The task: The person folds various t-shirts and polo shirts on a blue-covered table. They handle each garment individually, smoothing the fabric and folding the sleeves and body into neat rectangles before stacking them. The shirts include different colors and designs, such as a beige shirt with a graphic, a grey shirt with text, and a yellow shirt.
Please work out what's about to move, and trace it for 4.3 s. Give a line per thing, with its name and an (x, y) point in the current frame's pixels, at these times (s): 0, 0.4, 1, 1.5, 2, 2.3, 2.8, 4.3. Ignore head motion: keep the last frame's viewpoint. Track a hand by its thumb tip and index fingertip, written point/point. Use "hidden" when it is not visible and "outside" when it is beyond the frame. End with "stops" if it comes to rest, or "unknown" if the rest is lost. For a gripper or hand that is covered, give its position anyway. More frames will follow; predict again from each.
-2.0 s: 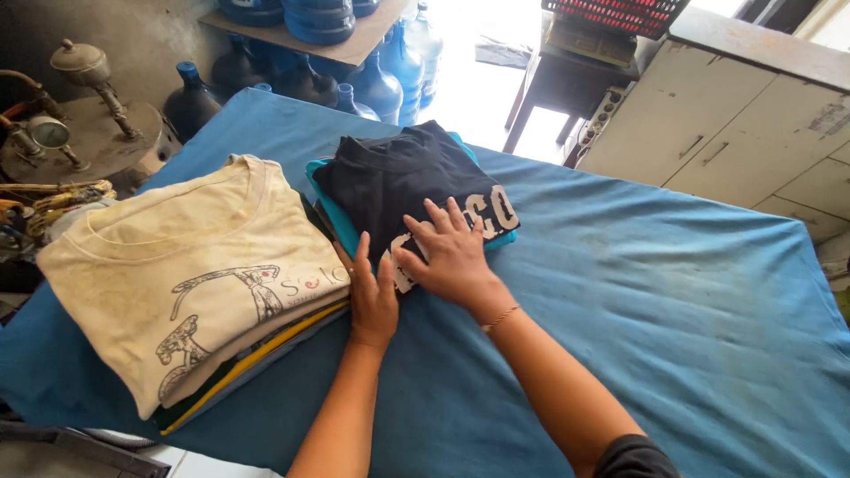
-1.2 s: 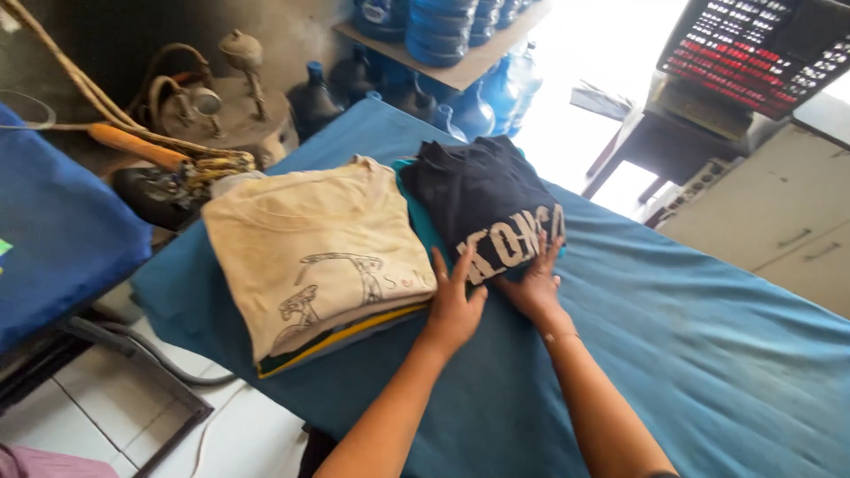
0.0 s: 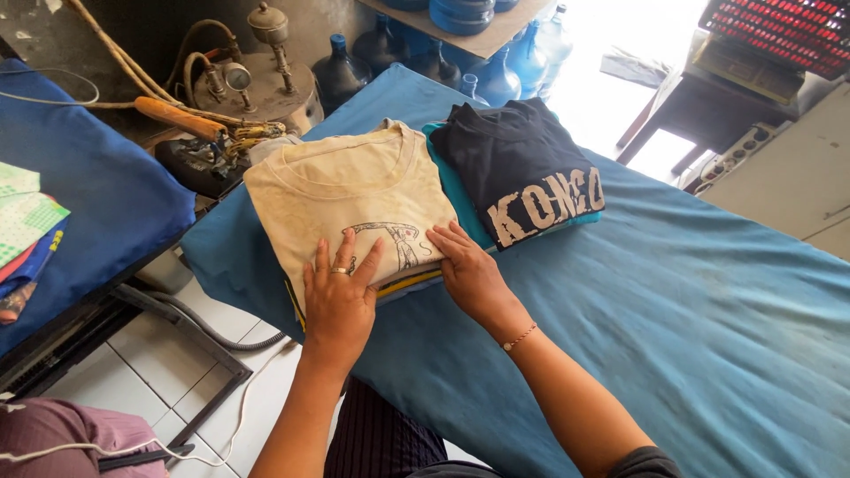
cream t-shirt with bicycle graphic: (352, 212) (351, 206) (358, 204) (355, 219) (366, 255) (375, 259) (387, 281) (569, 334)
left hand: (378, 280)/(381, 243) (373, 274)/(380, 242) (365, 272)/(370, 243) (371, 352)/(383, 351) (289, 321)/(304, 295) (330, 302)/(304, 273) (352, 335)/(288, 276) (559, 356)/(544, 312)
right hand: (449, 257)/(426, 231) (450, 255)/(424, 227) (451, 234)/(425, 216) (422, 260)/(387, 237) (440, 337)/(415, 291) (441, 258)/(478, 237) (460, 270)/(464, 253) (575, 328)/(596, 304)

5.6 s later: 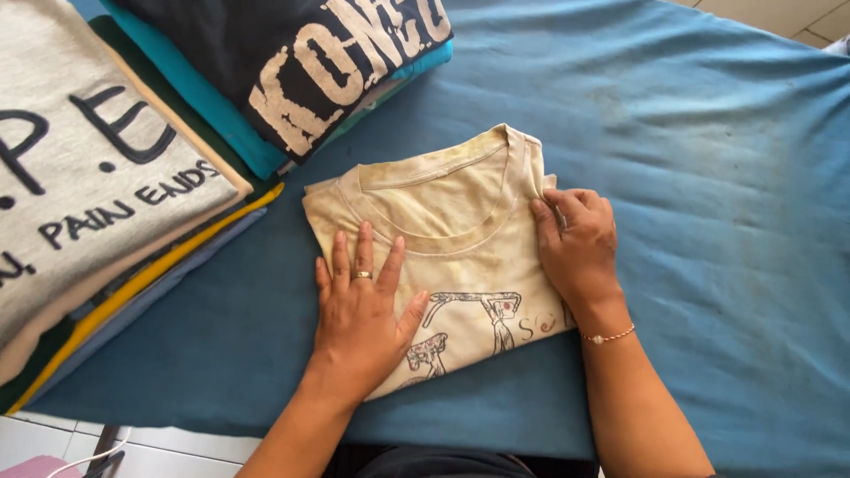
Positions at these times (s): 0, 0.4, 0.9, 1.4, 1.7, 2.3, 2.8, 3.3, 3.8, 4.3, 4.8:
left hand: (428, 296)/(400, 238) (380, 280)/(364, 235) (365, 277)/(348, 230) (347, 286)/(340, 228) (353, 285)/(340, 228) (345, 286)/(324, 230) (356, 286)/(330, 230) (354, 290)/(379, 248) (320, 200)/(313, 181) (465, 296)/(431, 240) (460, 297)/(429, 240)
right hand: (538, 205)/(543, 196) (553, 193)/(564, 178) (545, 190)/(572, 165) (451, 249)/(467, 202) (452, 251)/(467, 203) (329, 257)/(328, 206) (522, 211)/(549, 171) (533, 195)/(531, 157) (467, 276)/(481, 213) (486, 256)/(522, 197) (485, 258)/(521, 199)

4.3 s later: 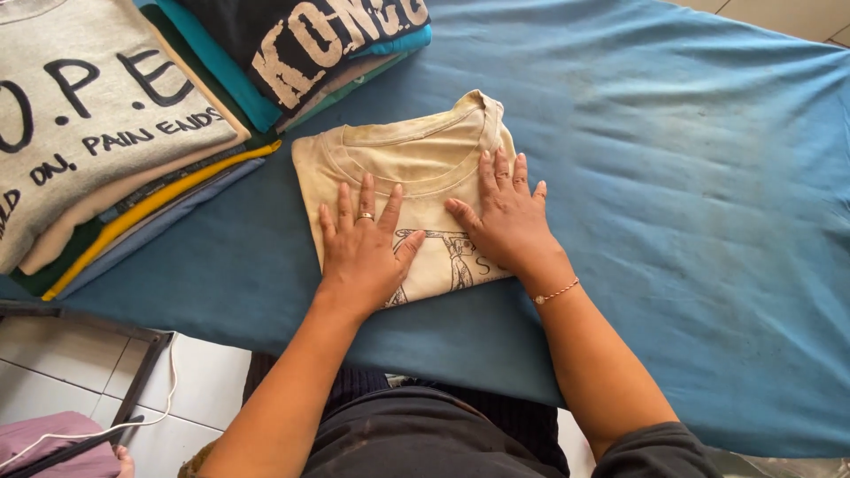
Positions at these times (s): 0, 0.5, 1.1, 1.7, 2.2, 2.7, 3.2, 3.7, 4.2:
left hand: (424, 235)/(399, 188) (421, 237)/(398, 188) (422, 237)/(398, 189) (457, 231)/(433, 178) (464, 226)/(442, 172) (477, 213)/(454, 169) (466, 220)/(448, 181) (480, 104)/(468, 102) (453, 176)/(433, 137)
right hand: (445, 202)/(484, 157) (445, 205)/(484, 159) (443, 194)/(485, 153) (462, 193)/(502, 158) (458, 196)/(498, 163) (456, 197)/(496, 161) (493, 178)/(516, 146) (524, 170)/(523, 139) (455, 197)/(473, 157)

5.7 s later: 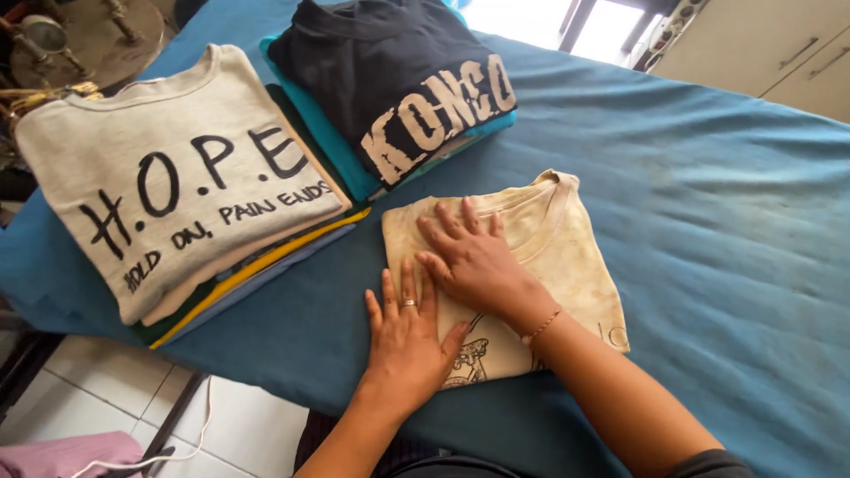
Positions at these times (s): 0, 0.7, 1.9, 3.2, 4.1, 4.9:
cream t-shirt with bicycle graphic: (502, 279) (498, 278) (495, 285) (842, 311) (732, 403) (732, 403)
grey H.O.P.E t-shirt: (179, 179) (179, 179) (179, 179) (179, 179) (179, 179) (187, 121)
left hand: (470, 321)/(428, 262) (469, 324)/(437, 270) (348, 275)/(315, 217) (743, 300)/(741, 247) (256, 279)/(214, 219) (101, 210)/(93, 171)
right hand: (418, 255)/(417, 216) (395, 203)/(399, 205) (482, 322)/(503, 261) outside (395, 233)/(386, 196) (251, 158)/(242, 157)

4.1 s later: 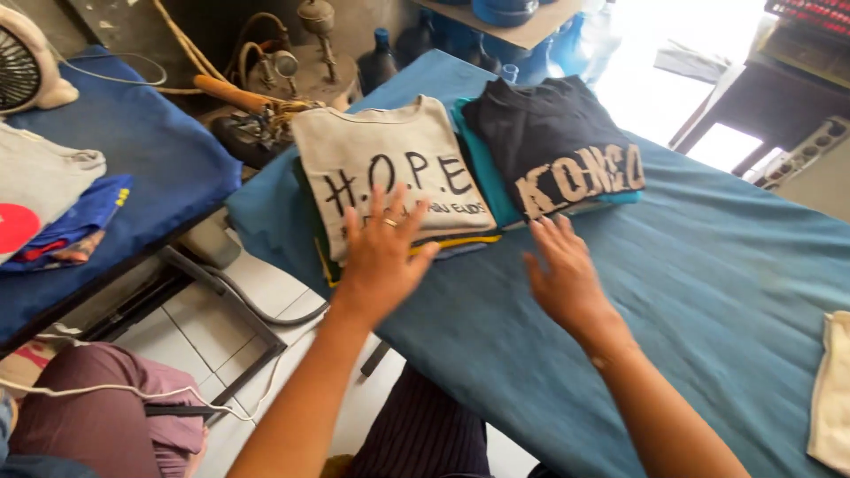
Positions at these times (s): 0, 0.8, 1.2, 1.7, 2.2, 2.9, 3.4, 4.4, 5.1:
grey H.O.P.E t-shirt: (389, 173) (386, 141) (505, 267) (557, 330) (617, 329) (613, 326) (613, 326) (608, 339) (610, 338)
left hand: (435, 252)/(428, 202) (375, 176)/(366, 153) (517, 391)/(523, 357) (562, 452)/(577, 415) (588, 418)/(593, 404) (585, 421)/(598, 397) (626, 397)/(613, 343) (728, 283)/(712, 264) (583, 286)/(567, 241)
right hand: (529, 255)/(533, 224) (461, 169)/(448, 168) (620, 339)/(591, 326) (609, 329)/(621, 299) (697, 284)/(695, 272) (603, 286)/(617, 264) (654, 380)/(682, 355) (721, 445)/(729, 420) (687, 321)/(724, 307)

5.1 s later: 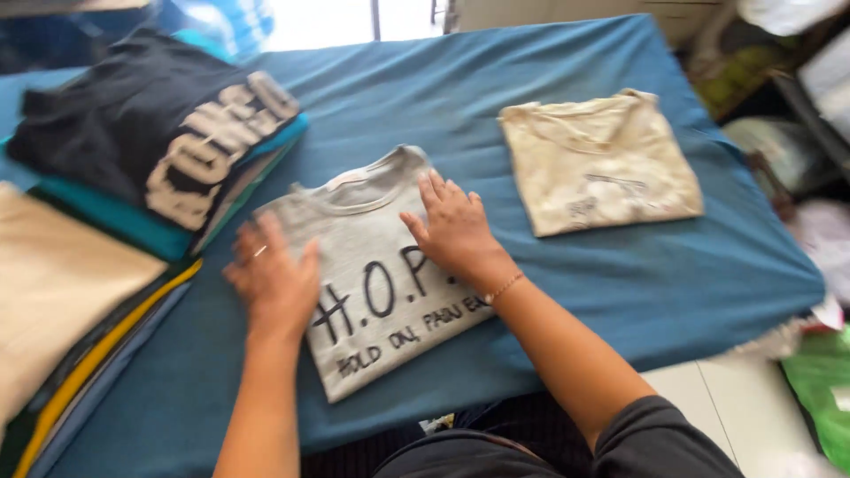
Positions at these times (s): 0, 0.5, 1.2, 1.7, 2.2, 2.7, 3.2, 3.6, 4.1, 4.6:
grey H.O.P.E t-shirt: (379, 266) (383, 256) (575, 160) (582, 150) stops
beige polo shirt: (56, 285) (56, 285) (56, 285) (56, 285) (56, 285) (56, 285) (40, 269) (232, 298) (383, 247) (356, 238)
left hand: (312, 248)/(263, 219) (329, 268)/(340, 227) (545, 152)/(554, 128) (569, 176)/(544, 155) (474, 262)/(464, 220) (104, 409)/(30, 391) (8, 433)/outside (291, 435)/(261, 390) (388, 367)/(404, 320) (299, 319)/(341, 282)
right hand: (403, 215)/(423, 179) (457, 219)/(440, 197) (648, 146)/(641, 138) (569, 157)/(576, 139) (534, 159)/(546, 141) (154, 309)/(102, 269) (55, 318)/outside (325, 324)/(293, 325) (478, 316)/(451, 291) (400, 205)/(384, 185)

